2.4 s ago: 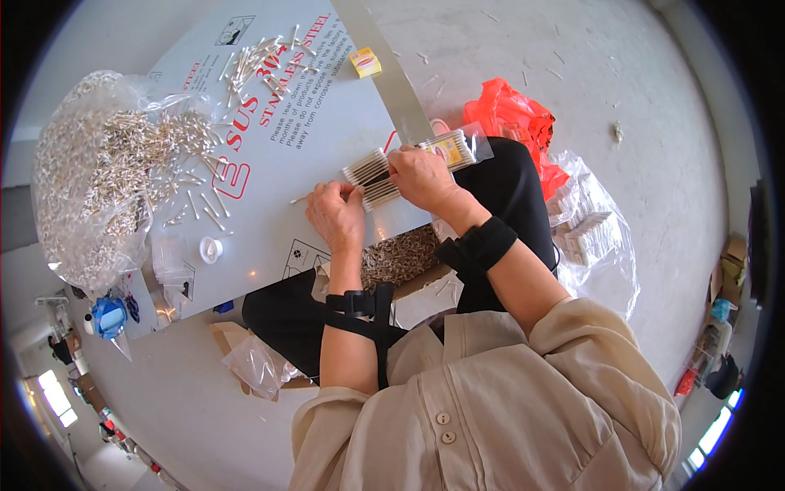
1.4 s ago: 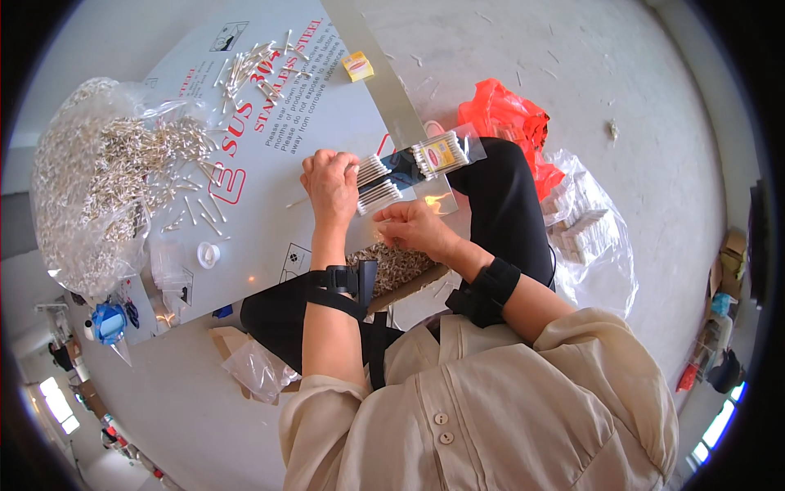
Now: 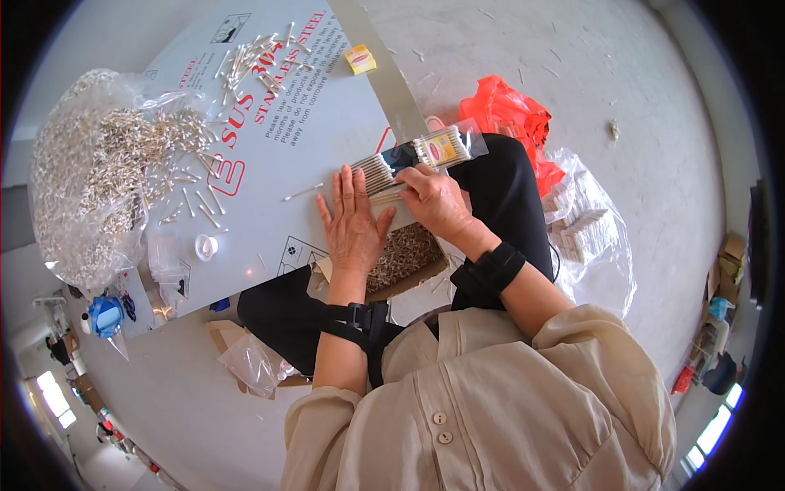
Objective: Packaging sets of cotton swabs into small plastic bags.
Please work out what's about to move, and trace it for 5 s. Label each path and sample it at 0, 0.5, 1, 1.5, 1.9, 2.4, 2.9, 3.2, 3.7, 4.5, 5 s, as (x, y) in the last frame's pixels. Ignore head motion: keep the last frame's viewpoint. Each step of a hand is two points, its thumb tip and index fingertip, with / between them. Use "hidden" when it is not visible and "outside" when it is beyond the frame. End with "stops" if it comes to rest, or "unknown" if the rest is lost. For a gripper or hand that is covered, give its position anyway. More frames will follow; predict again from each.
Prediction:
small clear plastic bag with yellow label: (448, 146) (448, 146) (448, 146) (448, 146) (448, 146) (448, 146) (448, 146) (448, 146) (448, 146) (448, 146) (462, 137)
bunch of cotton swabs: (378, 180) (377, 180) (378, 181) (379, 182) (378, 183) (378, 184) (380, 188) (379, 189) (375, 186) (389, 169) (398, 169)
small cluster of cotton swabs: hidden hidden hidden hidden hidden hidden (359, 159) (344, 140) stops
right hand: (404, 191)/(404, 186) (401, 188)/(399, 176) (400, 185)/(398, 172) (398, 183)/(395, 168) (396, 184)/(396, 172) (392, 175)/(388, 160) (371, 145)/(374, 142) (380, 145)/(372, 133) (405, 167)/(400, 147) (401, 141)/(396, 123) (419, 178)/(402, 142)

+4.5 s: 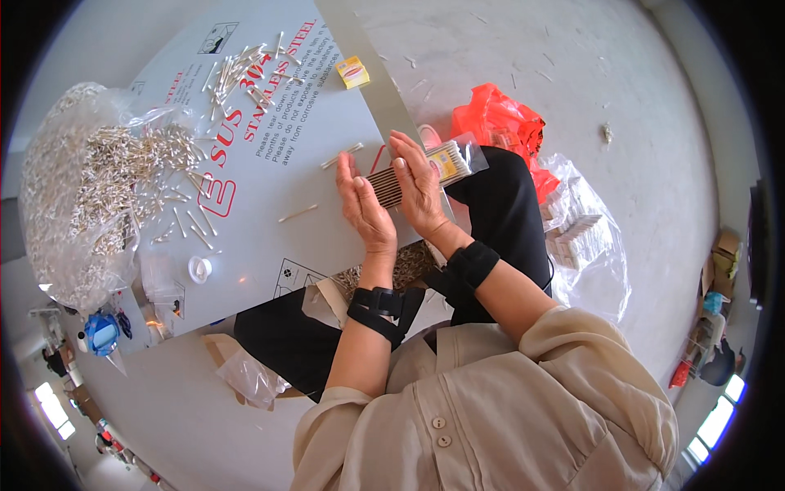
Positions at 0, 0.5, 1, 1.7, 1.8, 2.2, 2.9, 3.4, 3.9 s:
small clear plastic bag with yellow label: (451, 161) (461, 154) (431, 169) (428, 171) (428, 171) (437, 167) (427, 171) (441, 164) (444, 166)
bunch of cotton swabs: (385, 188) (394, 186) (397, 181) (408, 177) (409, 176) (410, 175) (413, 175) (431, 167) (437, 168)
left hand: (356, 177)/(343, 155) (402, 208)/(377, 169) (403, 210)/(378, 170) (416, 204)/(391, 162) (419, 202)/(394, 161) (397, 174)/(369, 148) (378, 172)/(371, 149) (371, 168)/(373, 143) (383, 156)/(390, 129)
right hand: (398, 159)/(392, 140) (415, 196)/(398, 160) (425, 175)/(419, 140) (431, 164)/(424, 142) (430, 165)/(424, 143) (449, 144)/(448, 125) (443, 145)/(429, 137) (456, 140)/(443, 133) (465, 139)/(446, 135)

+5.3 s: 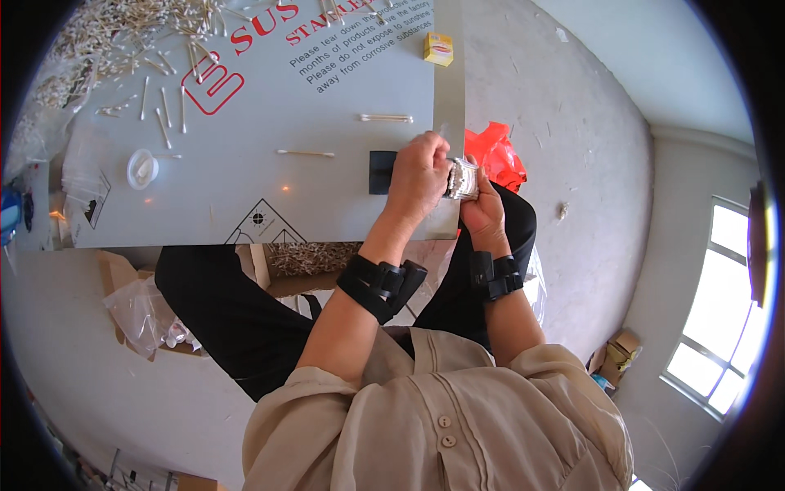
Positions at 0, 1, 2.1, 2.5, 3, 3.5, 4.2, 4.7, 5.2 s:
small clear plastic bag with yellow label: (462, 179) (462, 179) (459, 180) (453, 177) (452, 176) (430, 172) (441, 176) (446, 177) (450, 179)
bunch of cotton swabs: (456, 179) (454, 179) (450, 178) (445, 175) (446, 174) (422, 170) hidden hidden hidden
left hand: (445, 158)/(443, 148) (430, 138)/(449, 126) (435, 150)/(432, 124) (438, 162)/(424, 128) (457, 179)/(429, 131) (442, 188)/(423, 145) (445, 217)/(446, 175) (448, 213)/(442, 171) (445, 214)/(451, 176)
right hand: (481, 167)/(464, 154) (481, 166)/(466, 154) (486, 173)/(473, 153) (472, 168)/(462, 152) (470, 160)/(450, 147) (457, 157)/(438, 159) (462, 162)/(446, 158) (464, 163)/(447, 161) (467, 163)/(450, 163)

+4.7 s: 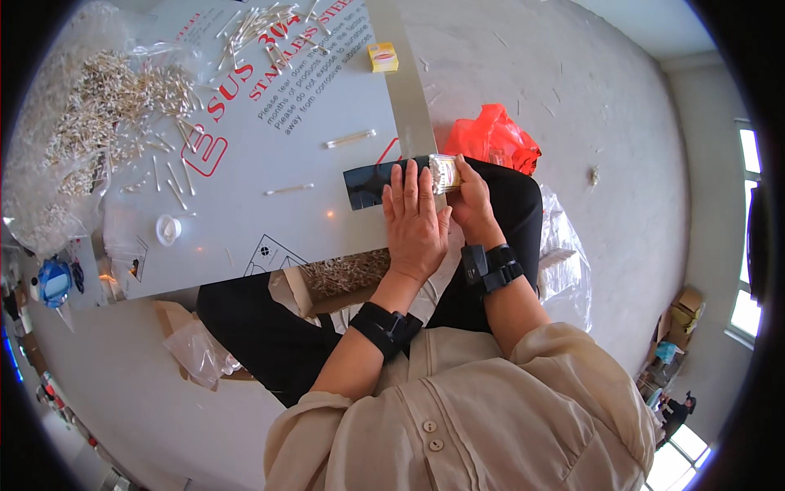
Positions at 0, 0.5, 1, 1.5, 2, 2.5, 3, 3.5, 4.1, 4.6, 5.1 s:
small clear plastic bag with yellow label: (445, 173) (451, 174) (456, 176) (461, 177) (459, 176) (462, 179) (458, 178) (455, 170) (441, 165) stops
left hand: (445, 209)/(426, 170) (442, 210)/(435, 173) (443, 208)/(435, 173) (446, 211)/(446, 177) (454, 213)/(443, 174) (458, 212)/(436, 172) (440, 213)/(421, 172) (450, 219)/(427, 173) (431, 210)/(419, 164) unknown
right hand: (459, 154)/(442, 157) (463, 154)/(446, 158) (468, 157)/(451, 160) (471, 161)/(453, 166) (471, 158)/(455, 171) (481, 159)/(463, 167) (481, 154)/(466, 172) (476, 150)/(456, 161) (447, 158)/(447, 155) (435, 164)/(440, 158) (428, 177)/(440, 164)

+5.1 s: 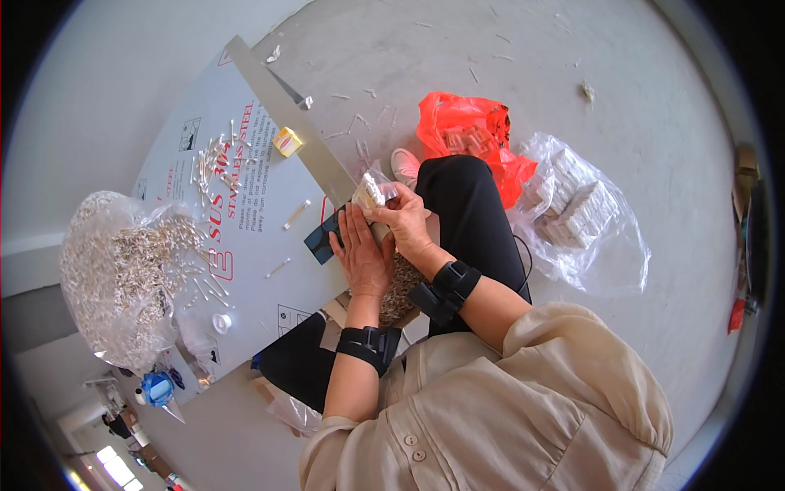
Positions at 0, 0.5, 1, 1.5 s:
small clear plastic bag with yellow label: (370, 191) (357, 196) (368, 197) (362, 208)
left hand: (390, 235)/(352, 207) (382, 235)/(351, 207) (386, 214)/(338, 183) (379, 214)/(346, 192)
right hand: (366, 212)/(374, 194) (353, 222)/(360, 199) (359, 220)/(370, 193) (370, 206)/(371, 205)

